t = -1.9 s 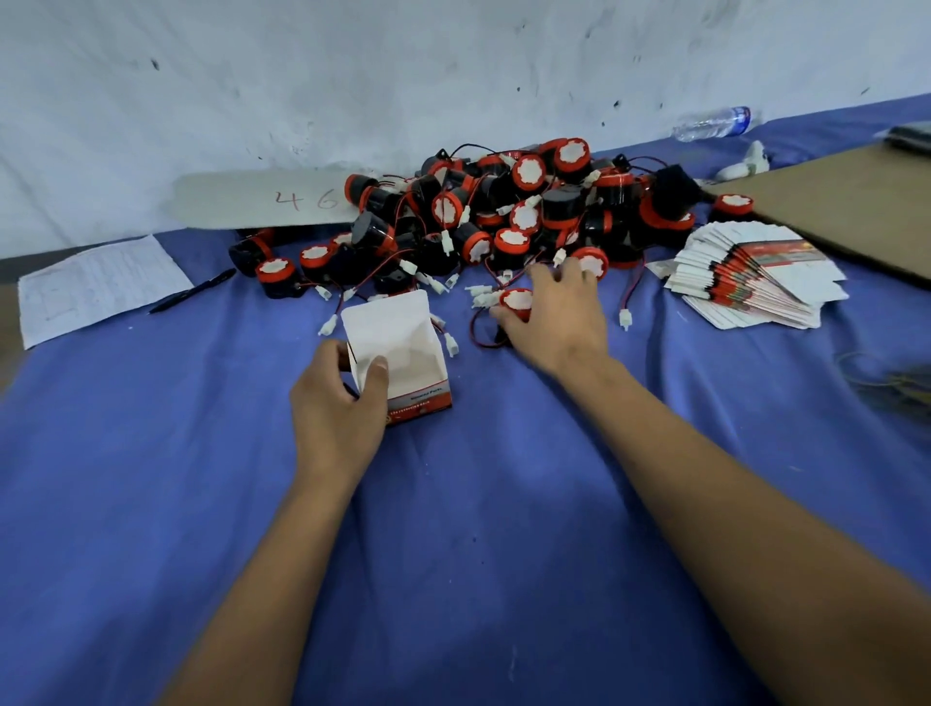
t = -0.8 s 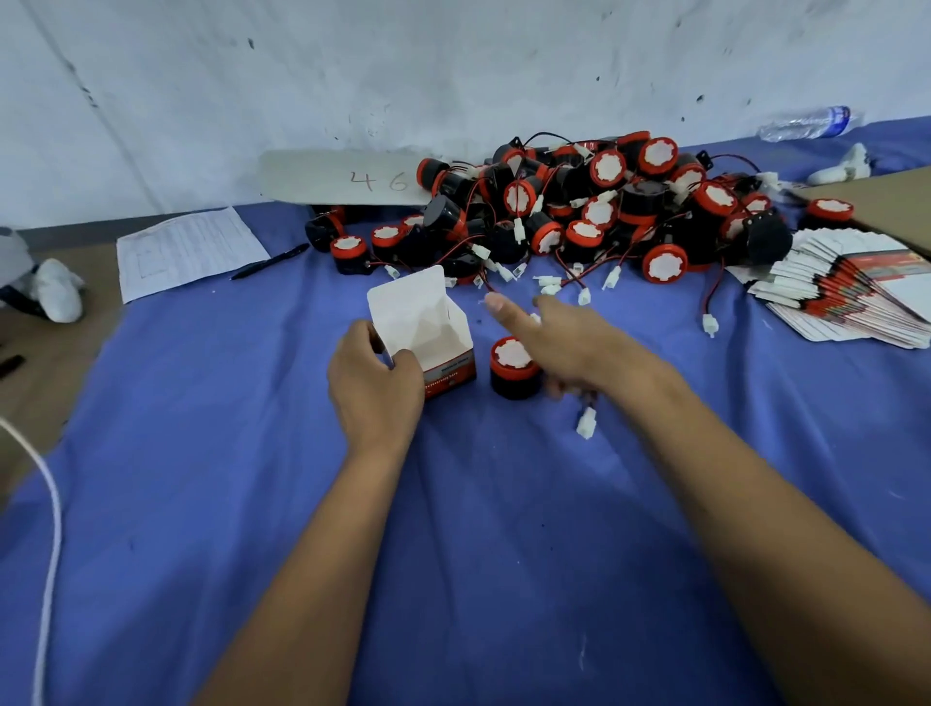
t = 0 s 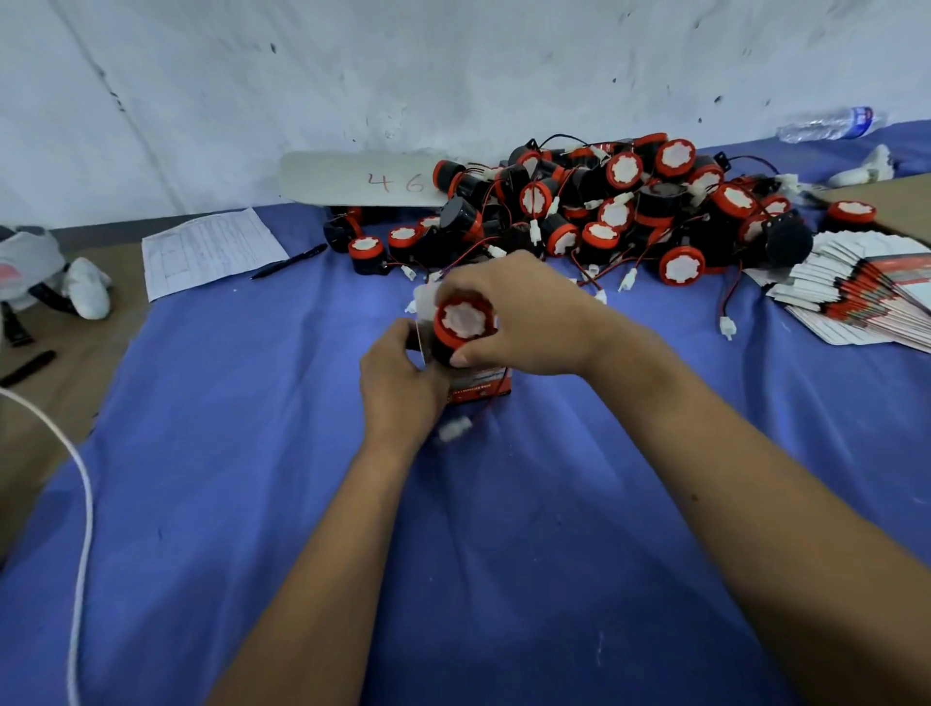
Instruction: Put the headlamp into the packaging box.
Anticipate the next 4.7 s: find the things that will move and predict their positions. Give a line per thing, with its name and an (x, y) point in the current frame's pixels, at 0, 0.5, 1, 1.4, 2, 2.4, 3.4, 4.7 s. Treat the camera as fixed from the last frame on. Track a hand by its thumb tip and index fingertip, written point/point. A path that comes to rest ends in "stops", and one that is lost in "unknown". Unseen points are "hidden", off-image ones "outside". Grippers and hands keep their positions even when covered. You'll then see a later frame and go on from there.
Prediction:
red and white packaging box: (474, 378) (473, 375) (482, 361) (483, 367) (501, 357) (487, 367) (502, 380) (500, 373)
red and black headlamp: (463, 326) (474, 340) (468, 352) (476, 351) (485, 355) hidden hidden hidden
left hand: (446, 349)/(442, 350) (434, 341)/(446, 355) (467, 344)/(459, 342) (461, 337)/(461, 332) (481, 350)/(488, 338) (488, 350)/(471, 340) (471, 347)/(481, 348) (491, 332)/(487, 345)
right hand: (449, 359)/(438, 309) (463, 359)/(480, 328) (519, 340)/(494, 342) (495, 349)/(502, 349) (530, 314)/(535, 318) (504, 346)/(494, 347) (496, 348)/(503, 330) (515, 322)/(512, 328)

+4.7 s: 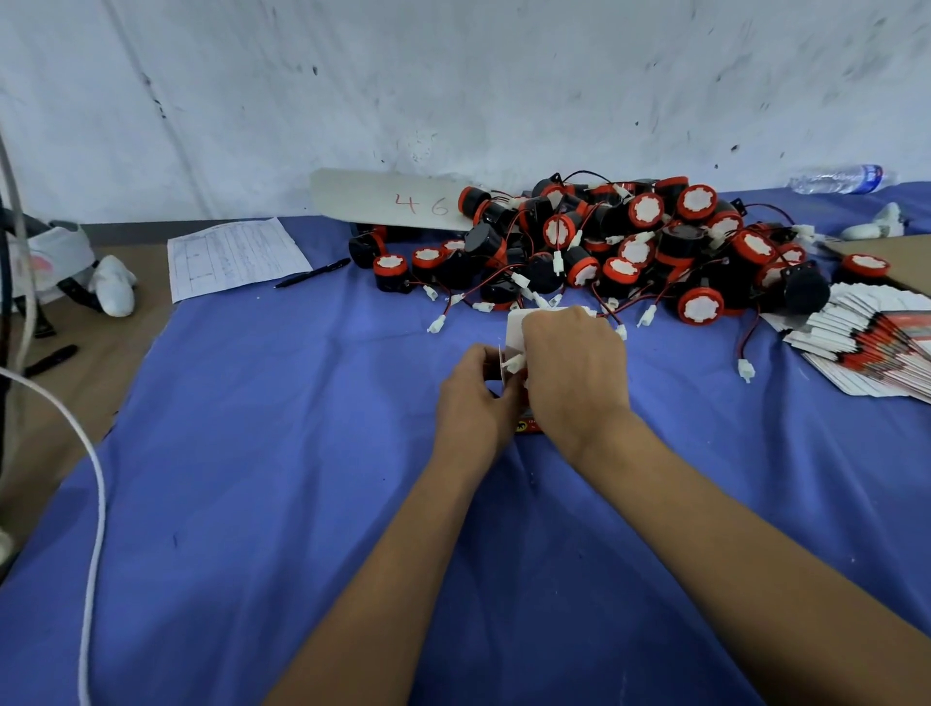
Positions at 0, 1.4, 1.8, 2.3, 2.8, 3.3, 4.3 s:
red and white packaging box: (524, 400) (529, 398) (539, 408) (541, 402) (543, 404) (537, 398) (553, 407)
left hand: (516, 359)/(513, 371) (516, 377)/(518, 379) (522, 381)/(520, 377) (539, 390)/(524, 367) (544, 399)/(528, 363) (542, 412)/(525, 371) (545, 416)/(532, 368)
right hand: (543, 351)/(543, 358) (533, 373)/(537, 386) (501, 359)/(531, 397) (510, 363)/(536, 388) (533, 376)/(523, 384) (516, 374)/(536, 384) (546, 382)/(541, 384)

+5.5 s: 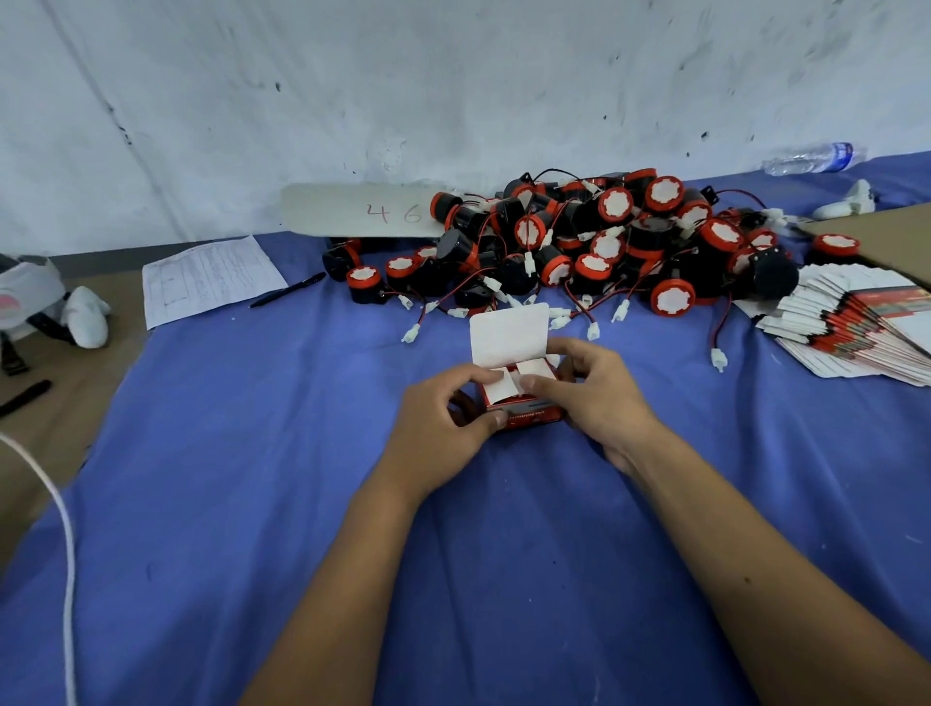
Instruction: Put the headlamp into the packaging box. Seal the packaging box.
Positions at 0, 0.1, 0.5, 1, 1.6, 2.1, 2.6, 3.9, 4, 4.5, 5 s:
red and white packaging box: (519, 390) (518, 392) (508, 399) (501, 403) (502, 410) (499, 411) (502, 408) (493, 399) stops
left hand: (499, 412)/(498, 378) (502, 408)/(497, 378) (494, 403)/(482, 383) (483, 424)/(455, 396) (490, 418)/(482, 383) (494, 436)/(481, 366) (493, 414)/(483, 374) (461, 392)/(467, 384) (459, 396)/(466, 386) (475, 405)/(485, 381) (470, 393)/(482, 384)
right hand: (520, 371)/(527, 348) (518, 374)/(526, 351) (528, 375)/(514, 352) (506, 398)/(500, 386) (501, 419)/(498, 392) (505, 386)/(491, 377) (495, 405)/(486, 374) (522, 389)/(513, 378) (521, 389)/(514, 378) (530, 387)/(518, 379) (529, 386)/(519, 378)

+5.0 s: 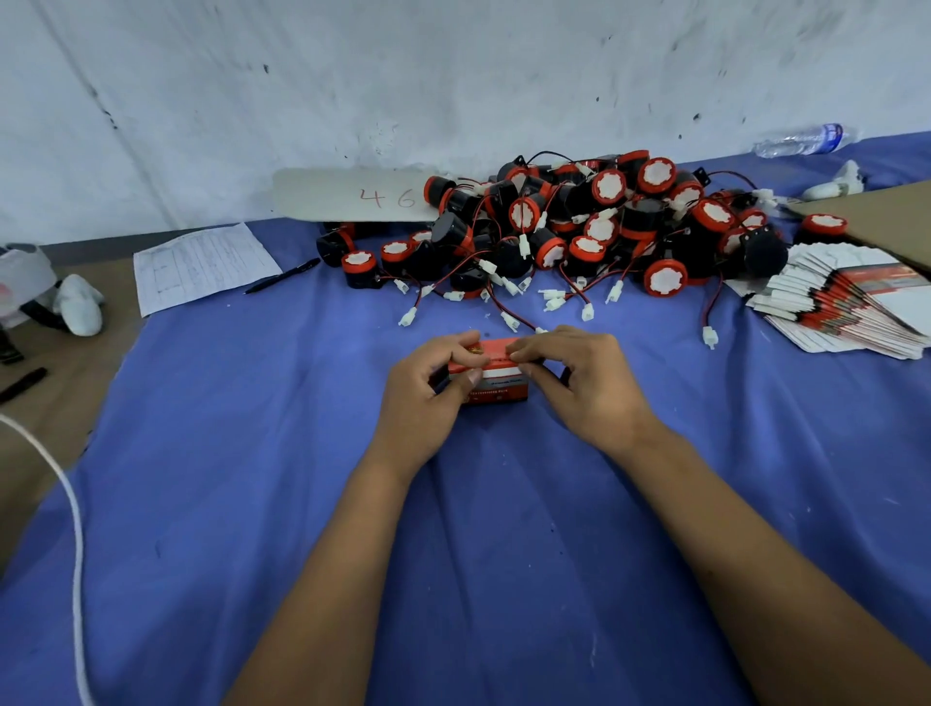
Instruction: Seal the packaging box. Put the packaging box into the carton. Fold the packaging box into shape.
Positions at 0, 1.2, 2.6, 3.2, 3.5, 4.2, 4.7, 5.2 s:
red and white packaging box: (492, 371) (483, 371) outside hidden hidden hidden hidden hidden
red and white packaging box: hidden hidden hidden hidden hidden (873, 297) (796, 294) (676, 250)
stack of flat packaging boxes: (841, 298) (841, 298) (841, 298) (841, 298) (841, 298) (841, 298) (823, 304) (805, 334)
left hand: (469, 373)/(480, 363) (467, 382)/(465, 363) outside outside outside (813, 305)/(827, 326) (741, 298)/(729, 333) (746, 236)/(712, 247)
right hand: (526, 364)/(516, 357) (503, 381)/(505, 367) outside unknown

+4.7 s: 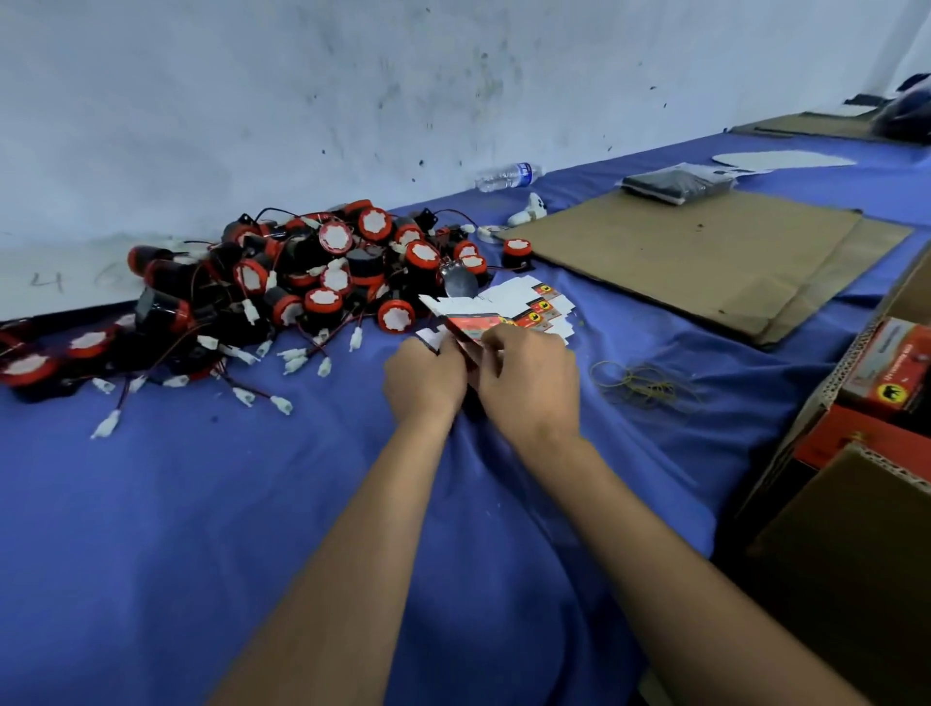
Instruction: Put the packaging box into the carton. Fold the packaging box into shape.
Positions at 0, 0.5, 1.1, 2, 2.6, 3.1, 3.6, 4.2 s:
red and white packaging box: (468, 322) (334, 313) (26, 477) (167, 456) (177, 452) (163, 453) (168, 453) (143, 461)
stack of flat packaging boxes: (521, 313) (519, 339) stops
left hand: (436, 330)/(441, 361) (382, 292)/(377, 299) (29, 460)/(73, 440) (207, 479)/(121, 401) (222, 478)/(163, 420) (206, 475)/(139, 423) (199, 476)/(134, 425) (191, 478)/(91, 409)
right hand: (494, 350)/(489, 356) (409, 348)/(400, 352) (198, 412)/(199, 424) (146, 457)/(160, 395) (182, 408)/(195, 388) (174, 415)/(182, 376) (171, 442)/(157, 395) (160, 455)/(139, 394)

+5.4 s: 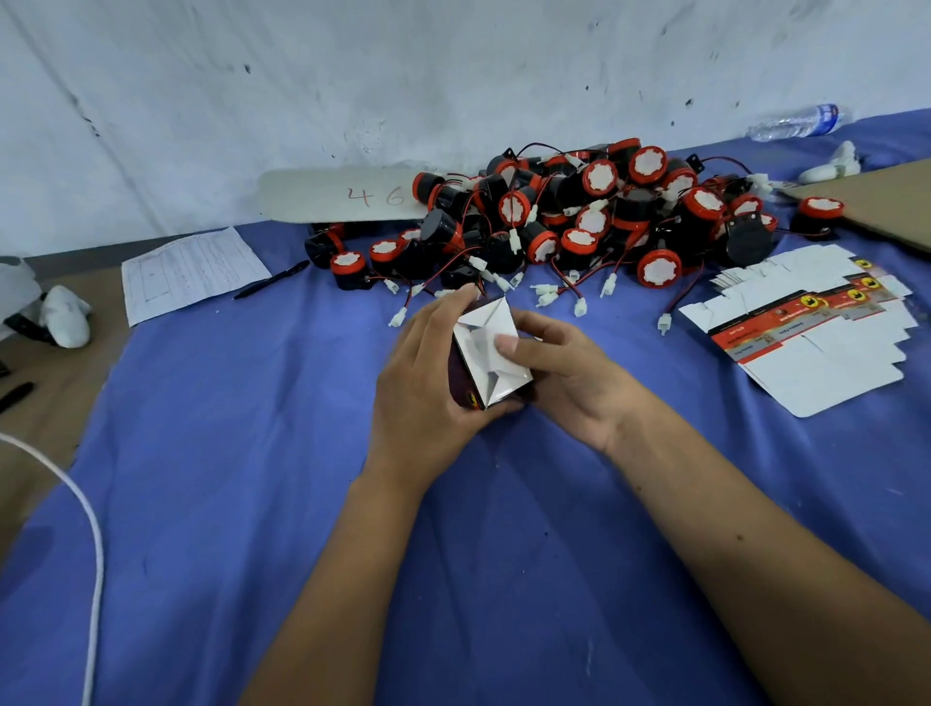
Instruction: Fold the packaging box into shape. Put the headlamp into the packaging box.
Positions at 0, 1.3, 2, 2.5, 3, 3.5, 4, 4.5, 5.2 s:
red and white packaging box: (487, 354) (491, 369) (505, 328) (462, 357) (478, 358) (473, 361) (429, 347) (423, 353) (451, 374)
red and black headlamp: (659, 268) (659, 268) (659, 268) (659, 268) (652, 267) (591, 308) (511, 360) (480, 352) (459, 347)
left hand: (523, 394)/(467, 297) (488, 373)/(467, 315) (444, 336)/(414, 311) (428, 365)/(424, 327) (446, 357)/(454, 351) (444, 353)/(449, 353) (402, 353)/(397, 360) (391, 361)/(392, 360) (422, 333)/(425, 374)
right hand: (493, 347)/(476, 323) (486, 370)/(489, 331) (502, 373)/(485, 373) (559, 307)/(528, 310) (610, 285)/(640, 256) (575, 322)/(572, 276) (466, 357)/(506, 344) (458, 395)/(464, 315) (464, 376)/(455, 309)

